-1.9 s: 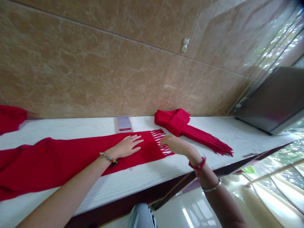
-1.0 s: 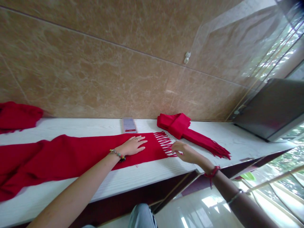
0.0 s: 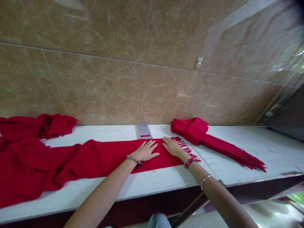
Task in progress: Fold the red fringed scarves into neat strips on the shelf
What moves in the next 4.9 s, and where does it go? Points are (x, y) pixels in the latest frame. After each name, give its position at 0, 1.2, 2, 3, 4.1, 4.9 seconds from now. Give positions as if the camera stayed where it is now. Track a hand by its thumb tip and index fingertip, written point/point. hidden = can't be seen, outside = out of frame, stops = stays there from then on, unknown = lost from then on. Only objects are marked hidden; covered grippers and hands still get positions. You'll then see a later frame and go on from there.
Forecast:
long red fringed scarf: (102, 158) (93, 159) (96, 158) (99, 157) (94, 160) (93, 160)
left hand: (159, 154)/(158, 145) (131, 147)/(129, 141) stops
right hand: (164, 144)/(162, 139) (146, 154)/(141, 147) (161, 146)/(160, 141) (177, 151)/(174, 143) (149, 148)/(148, 138) (156, 140)/(155, 139)

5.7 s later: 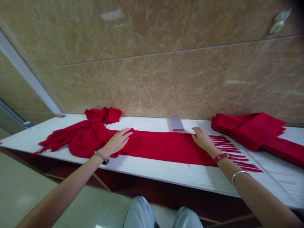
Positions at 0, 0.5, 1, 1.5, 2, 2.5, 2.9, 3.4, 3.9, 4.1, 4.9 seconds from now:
long red fringed scarf: (131, 143) (126, 143) (122, 145) (120, 146) (119, 145) (119, 146) (119, 147) (120, 146) (118, 145) (118, 145) (122, 144)
left hand: (129, 138)/(134, 133) (109, 147)/(110, 135) (100, 143)/(106, 138) (88, 150)/(96, 149) (101, 153)/(109, 152) (106, 154)/(112, 153) (128, 153)/(131, 143) (132, 155)/(134, 143) (136, 142)/(134, 136) (137, 142)/(134, 136) unknown
right hand: (193, 133)/(191, 128) (142, 154)/(137, 145) (144, 158)/(139, 149) (145, 157)/(140, 148) (146, 161)/(139, 154) (145, 161)/(139, 159) (145, 159)/(139, 156) (147, 155)/(144, 145) (148, 150)/(148, 139) (148, 150)/(149, 140) (174, 149)/(174, 139)

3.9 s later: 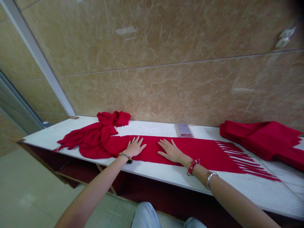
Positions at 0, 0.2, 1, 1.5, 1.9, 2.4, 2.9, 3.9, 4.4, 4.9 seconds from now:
right hand: (158, 153)/(157, 143) (158, 153)/(158, 143) (184, 154)/(183, 144) (199, 150)/(198, 142) (206, 161)/(203, 153) (199, 152)/(197, 144) (215, 152)/(213, 143) (206, 154)/(202, 148) (195, 173)/(189, 170) (187, 171)/(185, 171)

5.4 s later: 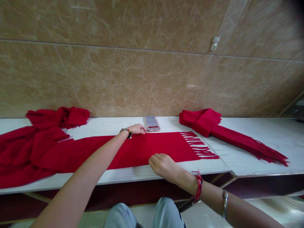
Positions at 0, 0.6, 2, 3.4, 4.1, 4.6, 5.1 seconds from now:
long red fringed scarf: (90, 151) (116, 148) (132, 148) (129, 145) (132, 143) (128, 150) (125, 147)
left hand: (144, 134)/(146, 134) (171, 116)/(173, 114) (174, 129)/(173, 130) (148, 154)/(157, 152) (144, 151)/(157, 153) (168, 146)/(168, 139) (160, 145)/(163, 138)
right hand: (153, 162)/(153, 165) (190, 143)/(180, 137) (213, 151)/(204, 144) (191, 147)/(186, 146) (205, 150)/(196, 147) (189, 152)/(182, 143) (173, 145)/(169, 137)

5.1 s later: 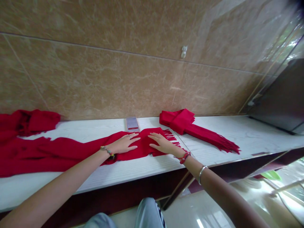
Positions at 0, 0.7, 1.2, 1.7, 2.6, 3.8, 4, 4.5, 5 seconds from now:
long red fringed scarf: (97, 152) (93, 151) (93, 151) (84, 156) (61, 158) (44, 161) (50, 165) (50, 166) (50, 168)
left hand: (136, 147)/(141, 139) (118, 155)/(134, 156) (108, 160)/(128, 151) (111, 154)/(115, 143) (44, 152)/(51, 141) unknown
right hand: (149, 146)/(146, 138) (158, 153)/(152, 152) (156, 147)/(152, 140) (153, 143)/(151, 134) (88, 165)/(87, 151) (89, 160)/(79, 149) (89, 162)/(81, 148) (94, 164)/(91, 145) (94, 161)/(89, 155)

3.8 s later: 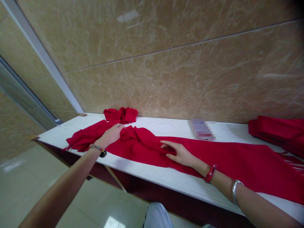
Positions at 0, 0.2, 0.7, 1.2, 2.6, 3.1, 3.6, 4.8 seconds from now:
long red fringed scarf: (140, 144) (141, 148) (141, 149) (143, 151) (144, 150) (145, 150) stops
right hand: (167, 154)/(160, 142) (167, 156)/(161, 141) (171, 160)/(165, 140) (173, 157)/(165, 149) (174, 170)/(167, 166) (181, 145)/(177, 141) (197, 140)/(194, 135) (202, 136)/(200, 138)

